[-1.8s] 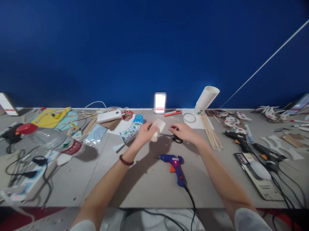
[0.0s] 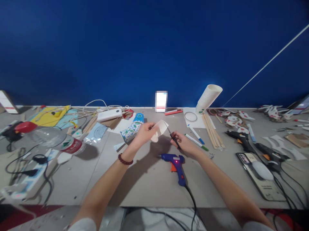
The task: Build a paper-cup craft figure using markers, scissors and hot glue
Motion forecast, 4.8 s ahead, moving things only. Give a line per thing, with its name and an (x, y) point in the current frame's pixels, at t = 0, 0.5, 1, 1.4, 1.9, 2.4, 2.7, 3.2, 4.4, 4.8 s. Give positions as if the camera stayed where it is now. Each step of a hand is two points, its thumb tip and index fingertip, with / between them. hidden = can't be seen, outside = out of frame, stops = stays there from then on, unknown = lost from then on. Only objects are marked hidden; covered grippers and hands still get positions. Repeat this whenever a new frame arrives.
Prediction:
left hand: (158, 127)/(158, 130) (157, 129)/(155, 134) (157, 128)/(153, 135) (157, 128)/(152, 134) (156, 128)/(151, 134) (156, 129)/(153, 135) (156, 129)/(153, 135) (157, 131)/(156, 136) (158, 132)/(158, 137) (155, 128)/(155, 133)
right hand: (169, 141)/(172, 139) (169, 143)/(174, 140) (169, 142)/(174, 140) (169, 142)/(174, 140) (168, 142)/(174, 140) (169, 143)/(174, 141) stops

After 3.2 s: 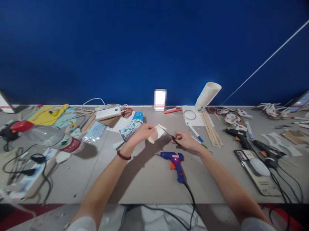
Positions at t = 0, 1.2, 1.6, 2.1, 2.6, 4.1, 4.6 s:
black scissors: (172, 137) (172, 137) (173, 135) (178, 131) stops
left hand: (156, 129)/(155, 134) (157, 130)/(157, 135) (154, 127)/(154, 132) (151, 124)/(151, 130) (155, 126)/(155, 132) stops
right hand: (169, 143)/(176, 141) (169, 141)/(176, 140) (171, 141)/(175, 139) (178, 135)/(182, 134) (178, 132)/(179, 132) (173, 132)/(173, 133) (172, 133)/(172, 134)

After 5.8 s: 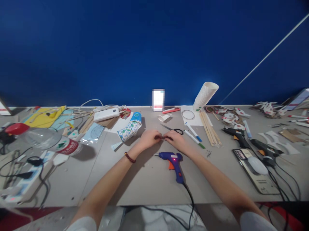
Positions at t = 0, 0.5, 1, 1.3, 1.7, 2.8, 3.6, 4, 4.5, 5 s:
white marker with blue end: (194, 132) (192, 128) (190, 127) (178, 170) (192, 208) (172, 135) stops
left hand: (161, 139)/(162, 140) (160, 136)/(162, 137) (163, 139)/(164, 137) (165, 177)/(160, 174) (170, 212)/(158, 206) (156, 139)/(160, 141) (155, 141)/(159, 142) stops
right hand: (165, 139)/(162, 139) (190, 126)/(192, 126) (188, 127)/(189, 127) (174, 171)/(178, 167) (179, 208)/(175, 215) (165, 133)/(162, 133) (163, 132)/(160, 132) (164, 131)/(161, 130) (162, 133)/(162, 135) (162, 132)/(164, 136)

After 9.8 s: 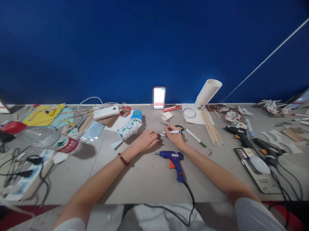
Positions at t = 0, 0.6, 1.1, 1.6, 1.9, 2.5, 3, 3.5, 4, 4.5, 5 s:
right hand: (165, 128)/(166, 132) (164, 129)/(167, 134) (165, 129)/(168, 134) (167, 128)/(169, 134) (166, 128)/(168, 134) (165, 129)/(168, 135) (167, 128)/(169, 134) (167, 129)/(170, 135) stops

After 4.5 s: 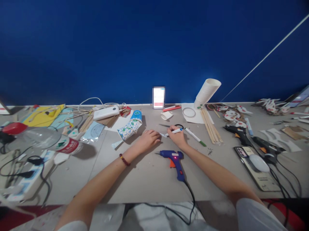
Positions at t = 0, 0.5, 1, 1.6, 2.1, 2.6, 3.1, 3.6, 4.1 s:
white marker with blue end: (175, 132) (176, 131) (176, 131) (176, 131) (177, 130) (173, 129) (165, 133) (169, 133) (163, 148)
blue marker cap: hidden hidden hidden hidden hidden (151, 133) (150, 134) (152, 138) (148, 152)
left hand: (160, 140)/(161, 137) (160, 140)/(161, 137) (160, 140)/(161, 137) (160, 140)/(161, 137) (157, 136)/(160, 134) (154, 134)/(152, 129) (154, 135)/(152, 134) (156, 140)/(157, 137) (154, 147)/(160, 147)
right hand: (168, 129)/(171, 134) (169, 128)/(172, 134) (170, 129)/(173, 134) (170, 129)/(173, 134) (171, 126)/(174, 132) (170, 124)/(166, 130) (163, 132)/(162, 131) (163, 136)/(161, 136) (158, 149)/(157, 150)

